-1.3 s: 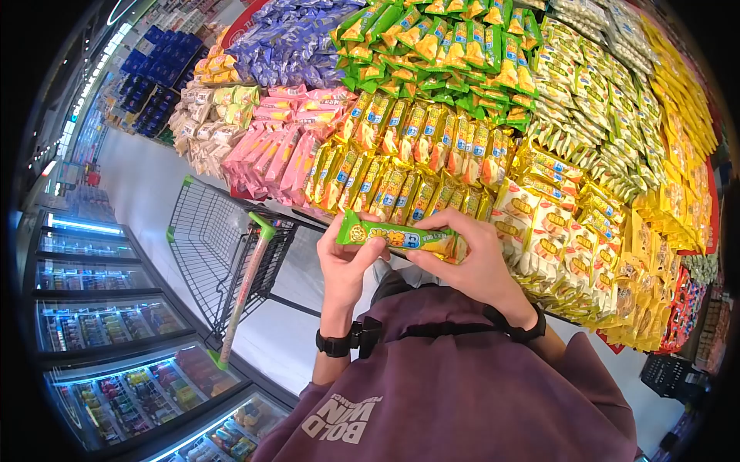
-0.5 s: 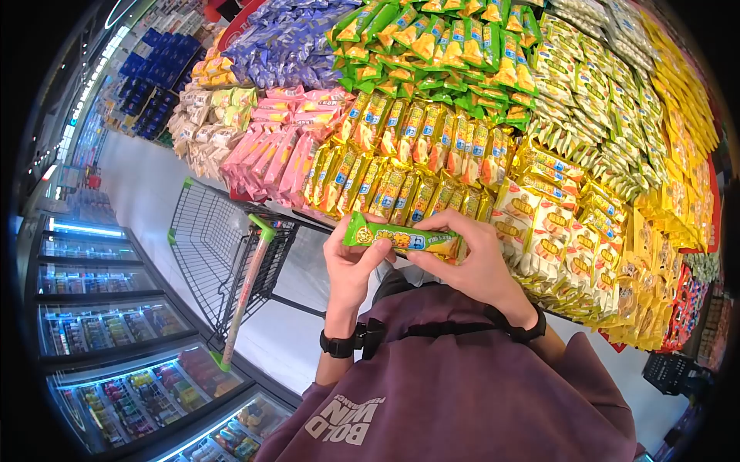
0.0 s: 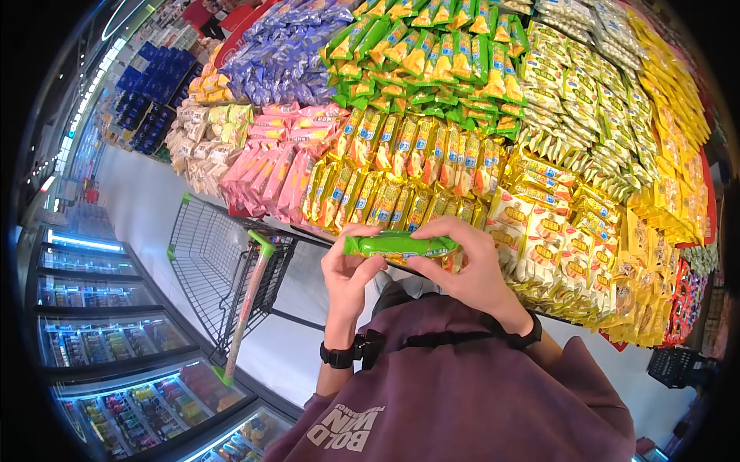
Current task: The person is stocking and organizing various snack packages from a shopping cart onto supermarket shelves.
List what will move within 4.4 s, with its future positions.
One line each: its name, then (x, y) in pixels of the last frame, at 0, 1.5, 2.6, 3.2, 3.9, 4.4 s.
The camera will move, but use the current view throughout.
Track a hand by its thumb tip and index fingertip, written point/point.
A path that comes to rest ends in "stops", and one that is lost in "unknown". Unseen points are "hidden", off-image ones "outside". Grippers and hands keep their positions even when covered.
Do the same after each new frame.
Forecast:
green snack bar packet: (400, 245) (358, 211) (446, 36) (437, 37) stops
left hand: (383, 256)/(375, 233) (355, 251)/(348, 211) (385, 175)/(397, 163) (433, 75)/(440, 51) (438, 75)/(447, 57) (453, 81)/(457, 48)
right hand: (413, 261)/(420, 236) (349, 237)/(366, 196) (439, 18)/(461, 3) (432, 27)/(445, 27) (438, 29)/(440, 31) (490, 41)/(502, 42)

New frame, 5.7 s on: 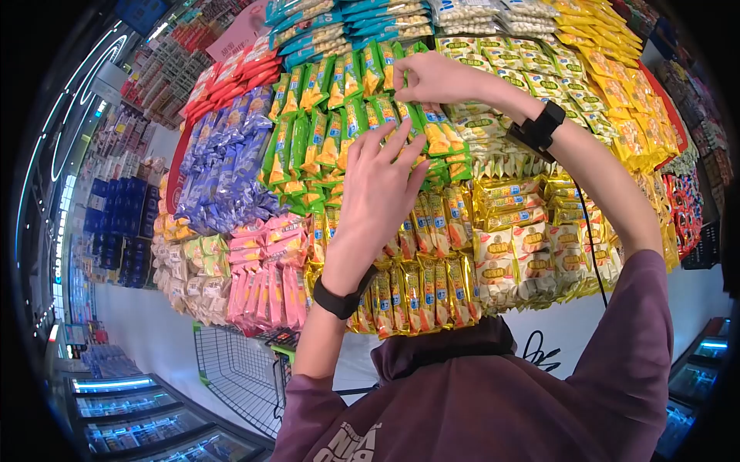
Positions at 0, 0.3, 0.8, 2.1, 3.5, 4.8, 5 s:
left hand: (422, 164)/(422, 137) (423, 161)/(425, 135) (407, 160)/(417, 146) (416, 170)/(427, 150) (389, 167)/(375, 124) (439, 369)/(429, 349) (405, 392)/(394, 377)
right hand: (397, 97)/(404, 90) (391, 98)/(402, 92) (395, 92)/(404, 90) (412, 88)/(420, 83) (423, 165)/(397, 117) (410, 400)/(391, 378) (377, 423)/(369, 407)

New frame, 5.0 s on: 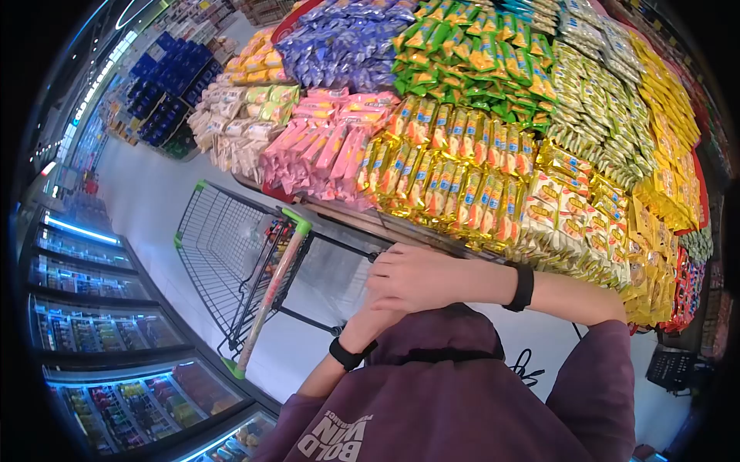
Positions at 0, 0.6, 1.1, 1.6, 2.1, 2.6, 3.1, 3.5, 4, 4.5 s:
wire shopping cart with green corners: (243, 266) (243, 266) (235, 260) (240, 256) (249, 258) (258, 262) (260, 262) (244, 264) stops
clear plastic bag of assorted snacks: hidden (257, 271) (257, 271) (257, 271) (257, 271) (257, 271) (257, 271) (257, 271) (266, 286) (279, 289)
left hand: (416, 295)/(414, 272) (327, 329)/(322, 316) (309, 296)/(304, 288) (276, 302)/(279, 291) (293, 281)/(293, 282) (312, 284)/(312, 285) (275, 255)/(273, 259) (274, 293)/(273, 296) (295, 298)/(295, 298) (304, 301)/(301, 301)
right hand: (381, 308)/(379, 287) (291, 343)/(282, 322) (295, 270)/(283, 260) (302, 279)/(291, 265) (325, 267)/(309, 259) (336, 277)/(328, 271) (345, 286)/(339, 279) (315, 283)/(316, 279) (266, 271)/(271, 269) (287, 293)/(290, 297)

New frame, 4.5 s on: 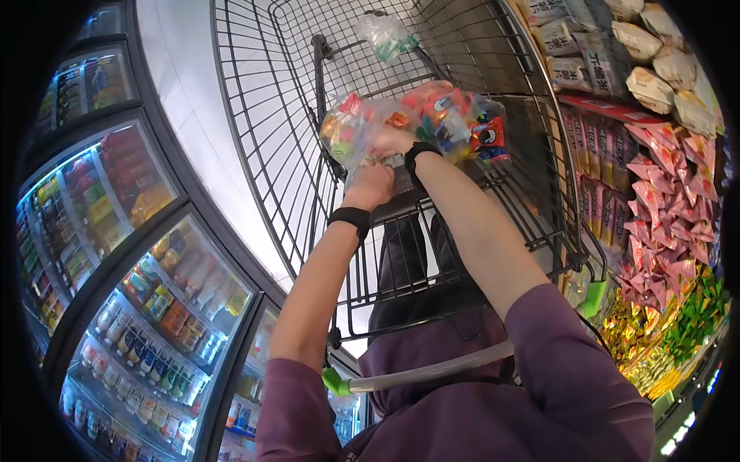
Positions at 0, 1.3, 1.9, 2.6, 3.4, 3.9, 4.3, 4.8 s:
wire shopping cart with green corners: (387, 127) (387, 127) (387, 127) (387, 127) (387, 127) (409, 111) (403, 86) (373, 2)
orange chip packet: hidden hidden (382, 135) (385, 136) (503, 261) (478, 272) (536, 269) (600, 60)
left hand: (392, 185)/(382, 175) (361, 159)/(358, 151) (356, 143)/(353, 143) (355, 124)/(356, 128) (512, 290)/(503, 234) (517, 333)/(535, 261) (595, 349)/(594, 248) (692, 138)/(644, 51)
right hand: (359, 136)/(358, 145) (361, 133)/(358, 122) (381, 118)/(379, 115) (402, 149)/(393, 128) (513, 327)/(548, 269) (533, 326)/(545, 301) (537, 300)/(547, 280) (536, 231)/(545, 217)

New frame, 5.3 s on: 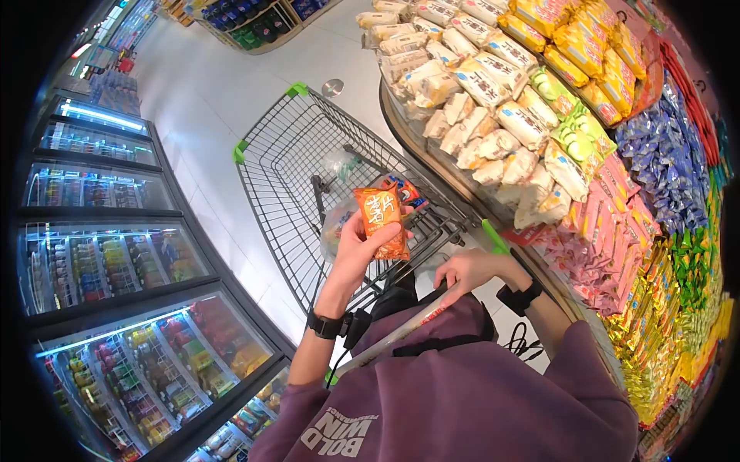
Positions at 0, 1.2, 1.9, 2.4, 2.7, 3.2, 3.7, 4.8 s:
wire shopping cart with green corners: (335, 202) (296, 108) (311, 71) (320, 61) (315, 64) (316, 59) (316, 59) (325, 45)
orange chip packet: (383, 223) (283, 79) (282, 57) (291, 55) (295, 54) (305, 76) (348, 78) (370, 29)
left hand: (397, 225)/(394, 201) (287, 71)/(299, 72) (282, 48)/(294, 55) (295, 46)/(305, 54) (296, 44)/(309, 54) (308, 62)/(315, 75) (336, 78)/(349, 75) (313, 123)/(331, 123)
right hand: (446, 309)/(442, 288) (328, 186)/(336, 185) (302, 143)/(314, 148) (289, 131)/(301, 138) (285, 130)/(299, 137) (322, 74)/(320, 84) (349, 72)/(363, 71) (379, 24)/(392, 28)

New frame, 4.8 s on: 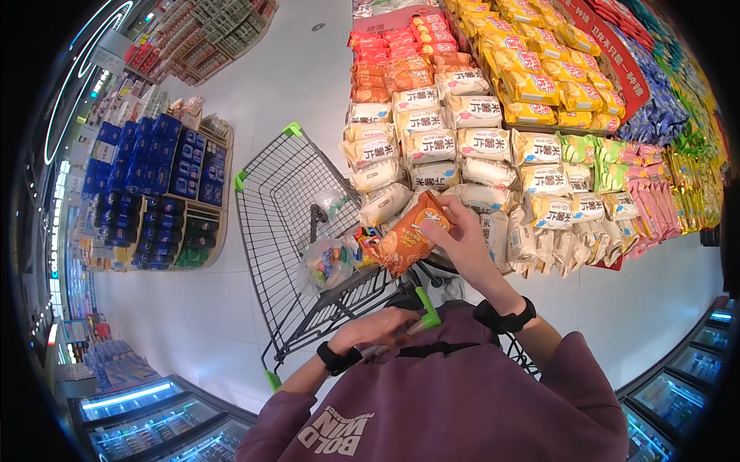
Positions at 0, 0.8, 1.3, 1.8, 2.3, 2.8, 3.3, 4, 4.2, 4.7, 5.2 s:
wire shopping cart with green corners: (306, 237) (286, 211) (276, 211) (256, 223) (256, 223) (256, 223) (293, 215) (309, 216) (310, 218) (322, 221) (322, 221)
orange chip packet: (409, 234) (377, 224) (350, 212) (330, 211) (305, 234) (333, 234) (419, 217) (441, 218) (437, 220) (440, 210) (420, 207)
left hand: (409, 340)/(419, 323) (367, 302)/(377, 278) (365, 297)/(374, 271) (317, 227)/(323, 200) (306, 259)/(293, 225) (311, 240)/(317, 225) (385, 256)/(362, 233) (405, 278)/(383, 252) (414, 281)/(397, 256) (407, 285)/(389, 256) (411, 232)/(407, 214)
right hand: (423, 225)/(423, 204) (387, 221)/(401, 197) (364, 210)/(377, 184) (338, 218)/(353, 184) (309, 244)/(313, 203) (329, 234)/(342, 193) (419, 217)/(427, 174) (443, 222)/(445, 174) (439, 220)/(441, 175) (443, 207)/(446, 170) (456, 187)/(456, 180)

